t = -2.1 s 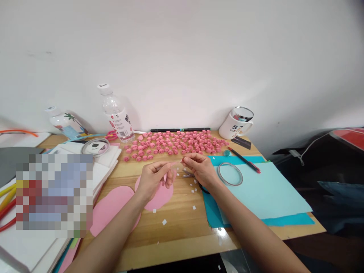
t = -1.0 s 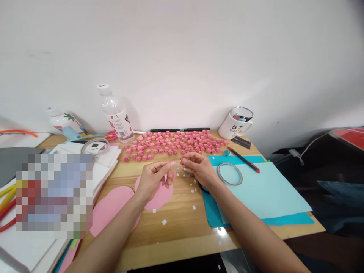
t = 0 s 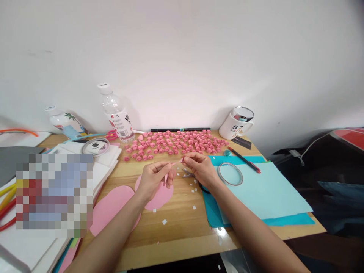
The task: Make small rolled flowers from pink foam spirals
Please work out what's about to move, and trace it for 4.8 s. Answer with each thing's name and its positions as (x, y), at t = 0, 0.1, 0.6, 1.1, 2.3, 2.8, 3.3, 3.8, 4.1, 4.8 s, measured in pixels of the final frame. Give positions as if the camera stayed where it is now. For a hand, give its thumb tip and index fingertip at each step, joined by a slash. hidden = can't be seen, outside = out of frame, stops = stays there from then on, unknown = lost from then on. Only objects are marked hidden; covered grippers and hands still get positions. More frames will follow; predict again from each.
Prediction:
left hand: (172, 165)/(173, 175) (172, 165)/(172, 176) (175, 166)/(175, 175) (175, 166)/(177, 167) (173, 165)/(175, 167) (174, 165)/(176, 169) (176, 167)/(178, 168) (175, 167)/(178, 170) (175, 167)/(178, 172) (175, 167)/(174, 166)

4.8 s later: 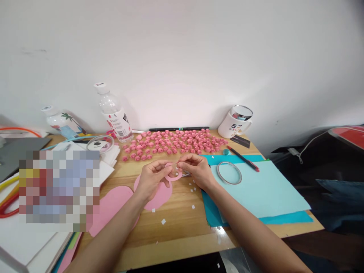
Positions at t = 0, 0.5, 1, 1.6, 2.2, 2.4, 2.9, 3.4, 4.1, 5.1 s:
left hand: (174, 167)/(173, 166) (177, 174)/(176, 165) (179, 175)/(179, 170) (178, 174)/(178, 170) (175, 167)/(177, 169) (176, 168)/(178, 170) (175, 168)/(178, 170) (174, 166)/(177, 166) (176, 168)/(178, 169) (176, 168)/(178, 169)

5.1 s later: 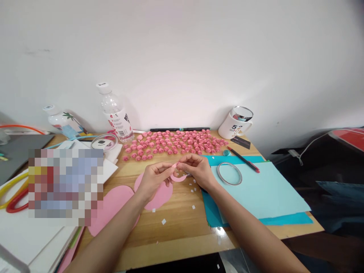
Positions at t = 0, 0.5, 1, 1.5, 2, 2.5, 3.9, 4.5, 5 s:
right hand: (180, 166)/(181, 163) (179, 167)/(182, 165) (180, 166)/(180, 163) (179, 166)/(178, 162) (179, 167)/(179, 166) (176, 170)/(179, 167) (177, 168)/(175, 168) (175, 172)/(173, 167) (174, 172)/(175, 168)

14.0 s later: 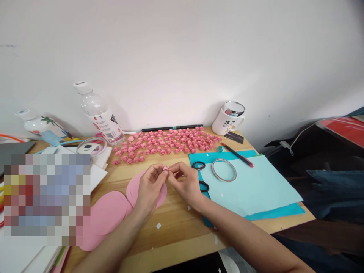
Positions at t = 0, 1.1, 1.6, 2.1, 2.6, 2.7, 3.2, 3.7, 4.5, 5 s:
right hand: (170, 172)/(170, 176) (170, 171)/(169, 174) (170, 173)/(170, 176) (170, 172)/(172, 175) (170, 172)/(172, 175) (170, 172)/(173, 175) (169, 174)/(170, 177) (170, 173)/(171, 176) (179, 171)/(177, 171) (230, 175)/(228, 178)

